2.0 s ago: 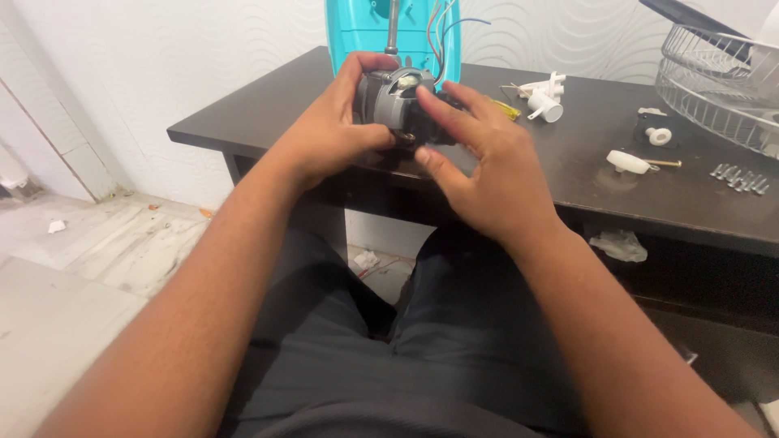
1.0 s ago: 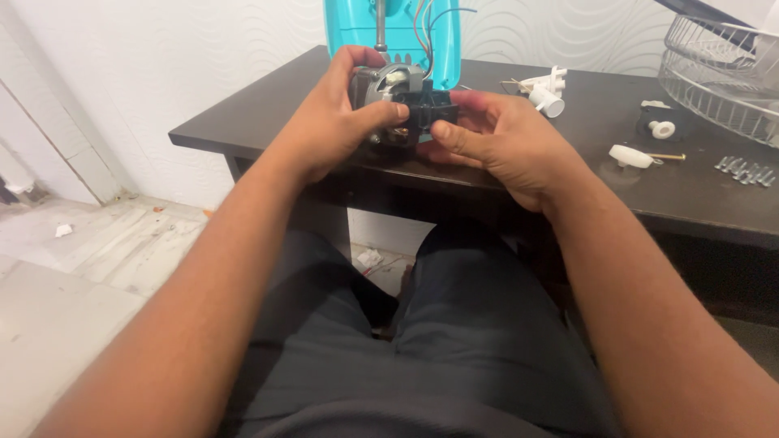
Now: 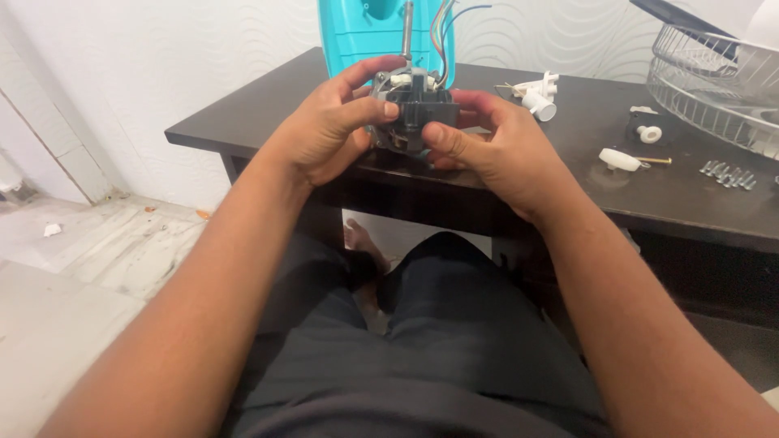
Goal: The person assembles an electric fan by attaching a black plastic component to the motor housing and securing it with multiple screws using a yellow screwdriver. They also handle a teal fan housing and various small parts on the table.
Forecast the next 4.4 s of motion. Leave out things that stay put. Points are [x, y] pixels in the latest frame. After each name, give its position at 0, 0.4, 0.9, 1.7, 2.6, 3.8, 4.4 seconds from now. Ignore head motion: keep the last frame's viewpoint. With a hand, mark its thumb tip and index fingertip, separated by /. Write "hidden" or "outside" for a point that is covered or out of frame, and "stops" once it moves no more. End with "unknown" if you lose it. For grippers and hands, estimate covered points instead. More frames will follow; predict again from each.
left hand: [393, 112]/[407, 62] [396, 107]/[405, 61] [397, 106]/[411, 56] [424, 120]/[407, 61] [435, 136]/[410, 65] [417, 117]/[395, 64] [417, 120]/[393, 62]
right hand: [433, 131]/[447, 99] [437, 124]/[443, 104] [435, 125]/[452, 100] [437, 126]/[453, 103] [525, 136]/[546, 120] [717, 172]/[735, 157] [709, 172]/[723, 157]

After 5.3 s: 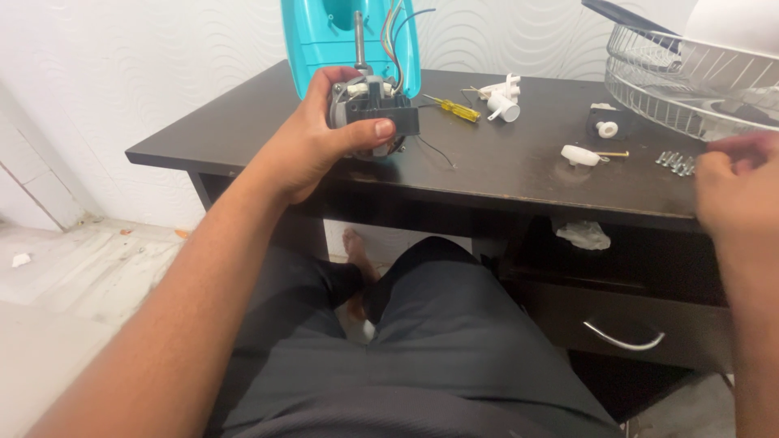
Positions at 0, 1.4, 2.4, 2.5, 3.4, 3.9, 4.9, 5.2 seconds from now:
yellow screwdriver: [458, 109] [458, 109] [458, 109] [458, 109] [458, 109] [458, 109] [463, 130] [461, 135]
right hand: [710, 169]/[714, 155] [704, 163]/[722, 161] [421, 107]/[416, 101] [423, 107]/[419, 103] [418, 113]/[424, 116] [453, 100]/[455, 113] [477, 109]/[479, 106] [468, 140]/[484, 136]

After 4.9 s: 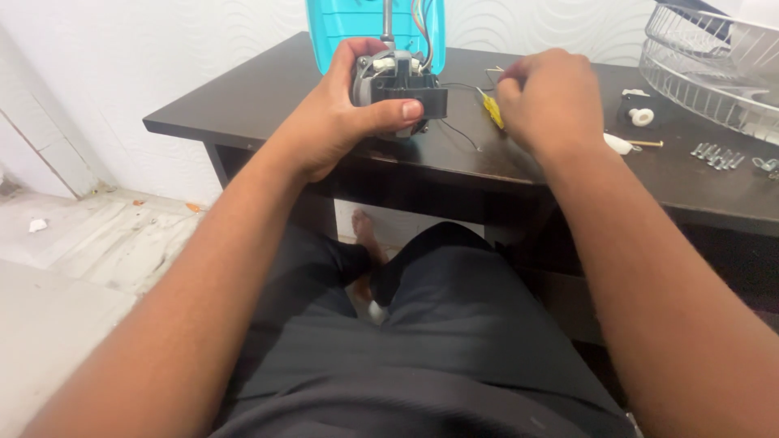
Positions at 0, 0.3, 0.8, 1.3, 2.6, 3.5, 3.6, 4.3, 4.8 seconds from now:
grey metal fan motor: [383, 83] [385, 82] [383, 84] [383, 83] [397, 92] [404, 97] [401, 99] [410, 109] [403, 112]
black plastic gearbox housing: [413, 97] [414, 97] [411, 100] [411, 101] [428, 115] [434, 128] [431, 131] [442, 136] [443, 138]
yellow screwdriver: [492, 108] [489, 113] [552, 85] [515, 96] [517, 119] [509, 147] [508, 150] [494, 142] [504, 137]
small silver screw: hidden hidden hidden [435, 86] [448, 102] [452, 111] [449, 113] [459, 117] [459, 117]
left hand: [412, 110]/[389, 49] [414, 111]/[389, 48] [409, 113]/[387, 51] [409, 115]/[387, 49] [435, 146]/[388, 53] [430, 179]/[407, 59] [415, 185]/[402, 61] [410, 155]/[437, 66] [402, 163]/[443, 73]
right hand: [507, 86]/[509, 84] [495, 119]/[511, 117] [542, 95]/[548, 68] [514, 111]/[509, 77] [504, 106]/[526, 111] [496, 138]/[501, 134] [497, 148]/[500, 134] [505, 125]/[481, 141] [517, 148]/[522, 136]

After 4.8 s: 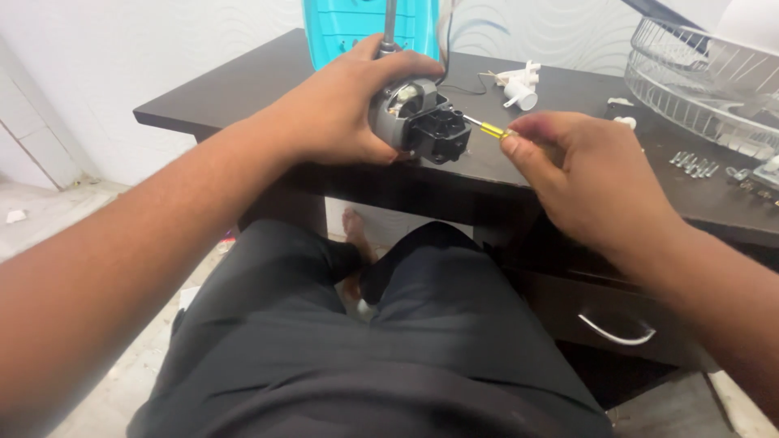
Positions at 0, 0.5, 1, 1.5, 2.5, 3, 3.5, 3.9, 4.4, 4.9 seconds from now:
yellow screwdriver: [502, 134] [508, 134] [512, 136] [530, 131] [520, 144] [547, 136] [533, 143] [509, 141] [536, 124] [538, 106]
left hand: [400, 158]/[443, 69] [399, 155]/[445, 80] [410, 159]/[451, 79] [410, 159]/[452, 77] [421, 162]/[455, 81] [424, 162]/[454, 78] [419, 169]/[455, 75] [432, 167]/[453, 78] [425, 158]/[448, 70] [408, 151]/[418, 37]
right hand: [514, 146]/[519, 134] [508, 134]/[514, 133] [523, 129]/[532, 144] [539, 110]/[553, 118] [533, 133]/[536, 159] [525, 137]/[537, 133] [512, 150]/[513, 138] [515, 140]/[514, 145] [520, 131]/[532, 108] [523, 104]/[538, 88]

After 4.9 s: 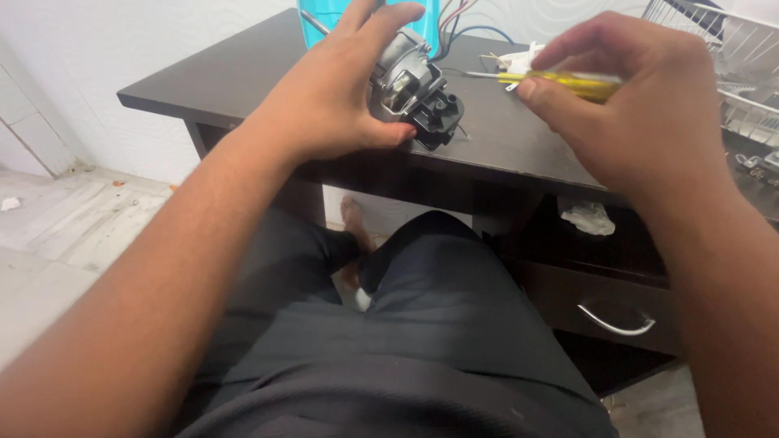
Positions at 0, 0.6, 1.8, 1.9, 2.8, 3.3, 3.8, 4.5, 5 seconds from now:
grey metal fan motor: [399, 73] [403, 72] [406, 72] [407, 71] [404, 73] [402, 72] [398, 71] [394, 57] [401, 52]
black plastic gearbox housing: [436, 117] [434, 114] [439, 107] [439, 107] [438, 107] [441, 105] [444, 94] [449, 96] [448, 100]
yellow screwdriver: [545, 83] [489, 36] [469, 36] [467, 37] [461, 44] [463, 33] [483, 26] [505, 45] [506, 87]
small silver screw: hidden hidden [448, 72] [447, 73] [444, 77] [452, 75] [463, 71] [473, 84] [470, 82]
left hand: [406, 134]/[415, 8] [408, 133]/[422, 0] [411, 128]/outside [410, 129]/outside [409, 132]/[420, 12] [408, 132]/[417, 17] [415, 124]/[418, 17] [418, 116]/[432, 64] [424, 97]/[436, 75]
right hand: [529, 81]/[546, 63] [485, 38]/[508, 17] [453, 75]/[461, 79] [453, 73]/[461, 77] [454, 77]/[459, 80] [457, 69]/[456, 79] [471, 65]/[469, 74] [483, 80]/[474, 77] [478, 80]/[477, 87]

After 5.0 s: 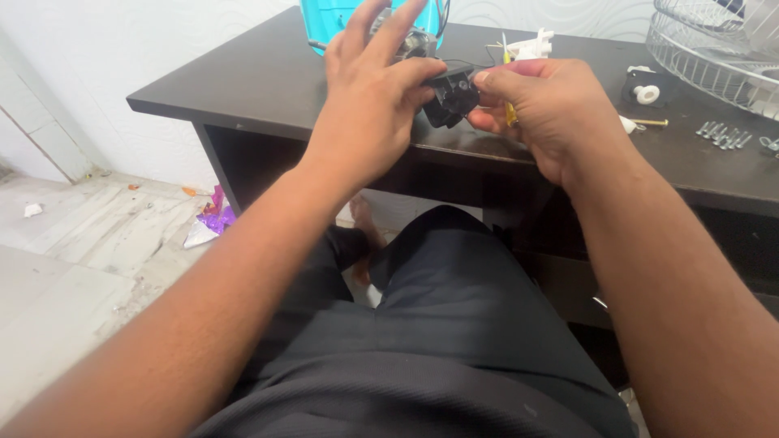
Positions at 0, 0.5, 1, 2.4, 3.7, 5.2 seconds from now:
grey metal fan motor: [402, 51] [400, 45] [401, 48] [397, 44] [394, 49] [385, 51]
black plastic gearbox housing: [450, 97] [454, 96] [451, 90] [448, 88] [443, 91] [423, 83]
yellow screwdriver: [509, 83] [512, 78] [758, 104] [743, 95] [679, 93] [477, 65]
small silver screw: [472, 79] hidden hidden [680, 133] stops
left hand: [426, 95]/[437, 73] [433, 85]/[430, 73] [425, 87]/[421, 76] [413, 87]/[429, 68] [409, 89]/[424, 70] [385, 100]/outside
right hand: [480, 77]/[480, 84] [488, 95]/[486, 89] [674, 127]/[703, 93] [692, 130]/[699, 123] [628, 116]/[642, 113] [410, 101]/[455, 84]

